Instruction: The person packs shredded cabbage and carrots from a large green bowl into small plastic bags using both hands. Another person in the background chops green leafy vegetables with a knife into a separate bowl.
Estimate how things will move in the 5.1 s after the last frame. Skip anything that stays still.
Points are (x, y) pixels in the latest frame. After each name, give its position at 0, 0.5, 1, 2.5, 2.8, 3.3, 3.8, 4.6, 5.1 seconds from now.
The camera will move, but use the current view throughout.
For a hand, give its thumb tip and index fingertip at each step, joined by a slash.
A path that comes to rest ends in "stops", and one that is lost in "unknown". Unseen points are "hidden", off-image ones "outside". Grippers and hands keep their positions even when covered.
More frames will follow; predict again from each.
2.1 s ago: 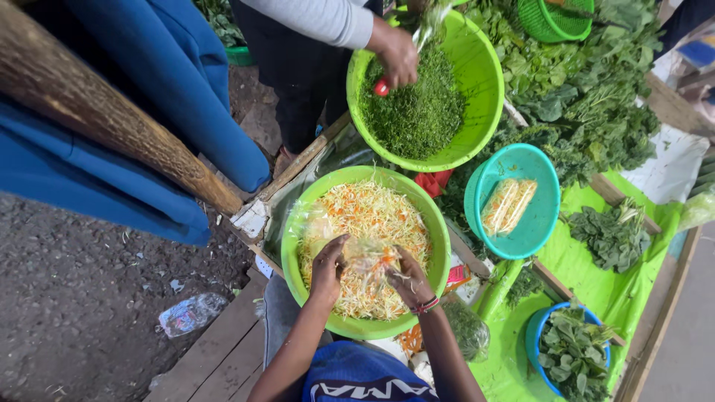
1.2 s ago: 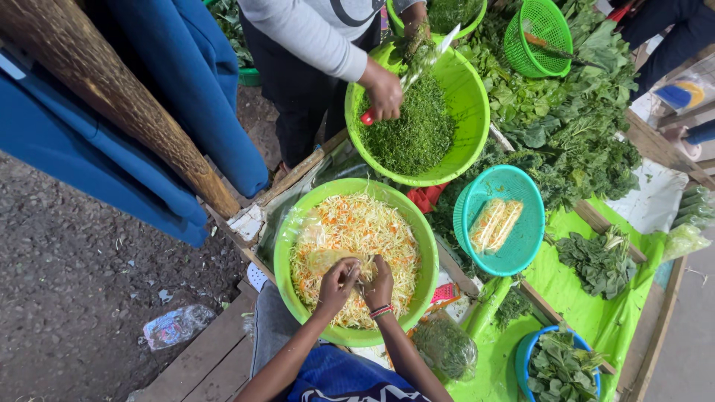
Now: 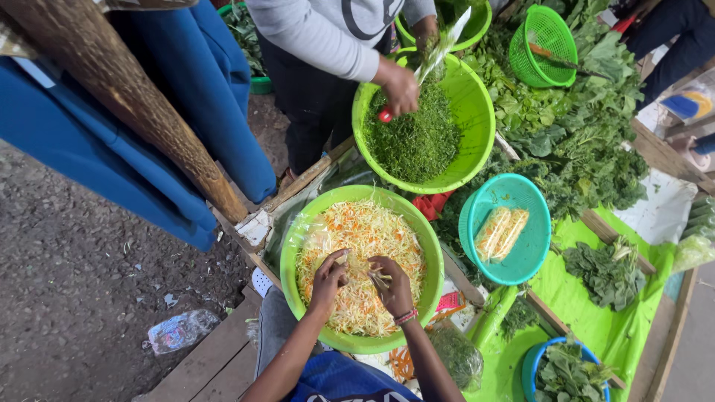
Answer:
clear plastic bag of shredded cabbage and carrot: (355, 268) (353, 259) (327, 251) (320, 247) (326, 250) (330, 253) (332, 252) (368, 263) (367, 272)
left hand: (346, 265)/(348, 251) (349, 254)/(355, 242) (322, 242)/(325, 231) (314, 239)/(316, 229) (320, 243)/(320, 232) (327, 249)/(327, 238) (329, 246)/(329, 236) (352, 258)/(357, 254) (369, 269)/(371, 263)
right hand: (369, 275)/(369, 262) (368, 264)/(368, 255) (338, 273)/(343, 261) (334, 282)/(344, 260) (347, 261)/(351, 251) (351, 270)/(355, 262) (363, 272)/(364, 272) (381, 263)/(381, 258) (378, 278)/(384, 265)

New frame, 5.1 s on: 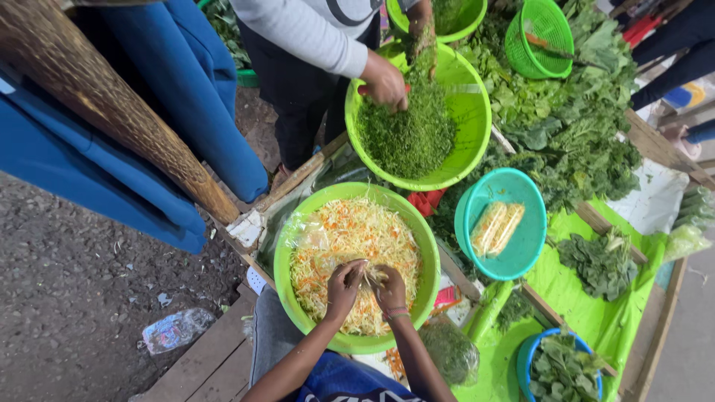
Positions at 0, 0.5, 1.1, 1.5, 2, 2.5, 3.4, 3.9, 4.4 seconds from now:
clear plastic bag of shredded cabbage and carrot: (360, 272) (365, 272) (355, 266) (346, 268) (340, 276) (346, 267) (348, 263) (355, 263) (338, 261)
left hand: (362, 270)/(364, 263) (359, 272)/(362, 262) (345, 260)/(346, 255) (336, 257)/(334, 252) (329, 254)/(327, 249) (334, 254)/(331, 252) (333, 256)/(330, 252) (342, 257)/(339, 251) (346, 269)/(324, 239)
right hand: (371, 279)/(377, 265) (364, 282)/(376, 264) (365, 273)/(352, 266) (354, 276)/(353, 266) (350, 278)/(354, 271) (365, 270)/(369, 263) (370, 276)/(365, 278) (354, 262)/(351, 231) (351, 254)/(354, 251)

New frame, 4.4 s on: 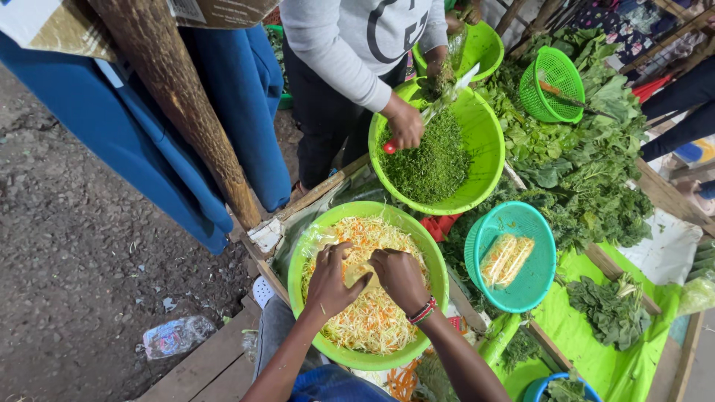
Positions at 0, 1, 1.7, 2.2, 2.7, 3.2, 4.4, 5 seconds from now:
clear plastic bag of shredded cabbage and carrot: (360, 269) (356, 269) (374, 260) (376, 269) (373, 261) (369, 268) (415, 113) (376, 251)
left hand: (366, 277)/(348, 248) (342, 274)/(347, 281) (359, 300)/(344, 277) (371, 260)/(353, 252) (370, 258)/(349, 246) (359, 256)/(356, 260) (357, 223)/(351, 228) (364, 225)/(358, 219)
right hand: (372, 263)/(375, 262) (376, 265)/(376, 267) (402, 249)/(396, 250) (393, 258)/(391, 257) (390, 255)/(388, 255) (387, 252)/(384, 253) (410, 219)/(402, 226) (406, 216)/(410, 219)

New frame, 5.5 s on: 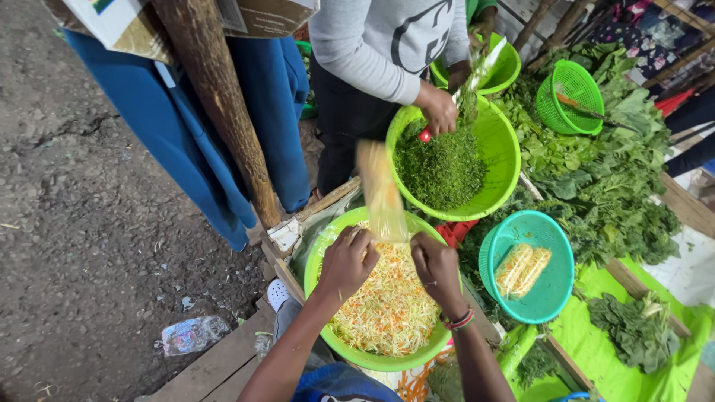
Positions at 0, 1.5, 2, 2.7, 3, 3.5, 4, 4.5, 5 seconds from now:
clear plastic bag of shredded cabbage and carrot: (381, 190) (424, 272) (419, 315) (381, 216) (415, 334) (452, 320) (403, 289) (384, 279) (382, 296)
left hand: (372, 245)/(369, 241) (366, 259)/(362, 261) (368, 260)/(364, 261) (373, 267)/(370, 265) (374, 266)/(370, 265) (380, 250)/(388, 252) (404, 282)/(404, 266) (376, 277)/(377, 273) (378, 294)/(380, 291)
right hand: (417, 242)/(415, 246) (406, 255)/(406, 258) (405, 254)/(404, 254) (411, 266)/(411, 266) (416, 267)/(413, 266) (417, 268)/(415, 258) (408, 277)/(413, 270) (416, 294)/(417, 276) (391, 298)/(392, 290)

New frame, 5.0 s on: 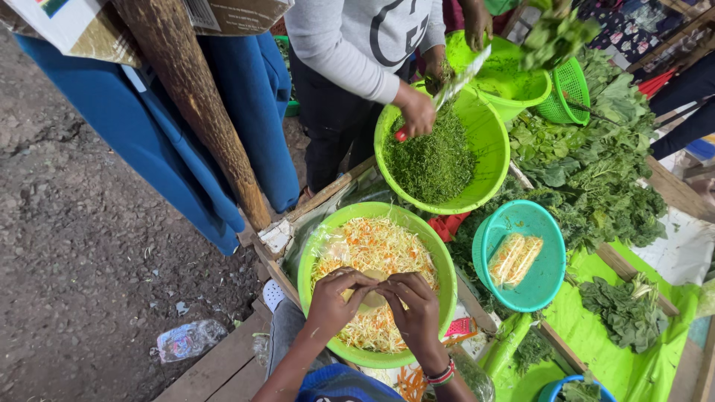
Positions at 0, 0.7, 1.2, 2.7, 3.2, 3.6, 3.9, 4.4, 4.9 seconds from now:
clear plastic bag of shredded cabbage and carrot: (373, 290) (362, 305) (361, 311) (388, 312) (383, 295) (378, 302) (372, 297) (372, 291) (377, 282)
left hand: (370, 288)/(372, 285) (366, 310)/(380, 306) (375, 302)/(373, 282) (394, 307)/(405, 290) (364, 282)/(369, 276) (369, 279)/(368, 271) (374, 285)/(368, 278) (374, 281)/(369, 243) (374, 282)/(367, 259)
right hand: (383, 291)/(383, 284) (380, 302)/(378, 299) (384, 292)/(388, 270) (402, 303)/(407, 307) (410, 308)/(411, 315) (392, 286)/(396, 279) (381, 291)/(381, 283) (386, 285)/(383, 280) (384, 282)/(386, 275)

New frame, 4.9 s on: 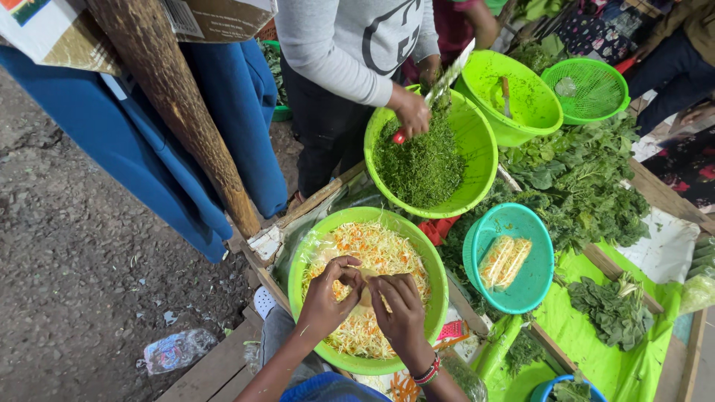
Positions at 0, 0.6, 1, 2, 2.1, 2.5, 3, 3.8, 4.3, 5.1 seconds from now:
clear plastic bag of shredded cabbage and carrot: (364, 287) (358, 304) (371, 283) (412, 294) (449, 278) (509, 242) (486, 249) (479, 264) stops
empty clear plastic bag: (321, 251) (321, 251) (321, 251) (321, 251) (321, 251) (321, 251) (321, 251) (348, 271) (358, 272) (343, 277)
left hand: (363, 287)/(356, 264) (365, 291)/(362, 273) (360, 279)/(348, 271) (403, 271)/(392, 253) (431, 271)/(420, 259) (509, 242)/(510, 246) (390, 267)/(387, 246) (338, 262)/(343, 264) (316, 303)/(325, 288) (329, 280)/(328, 274)
right hand: (373, 287)/(374, 279) (367, 295)/(378, 285) (389, 291)/(393, 288) (425, 290)/(409, 287) (452, 280)/(453, 272) (498, 241)/(523, 236) (481, 236)/(506, 230) (354, 282)/(357, 267) (393, 255)/(386, 254) (342, 293)/(350, 287)

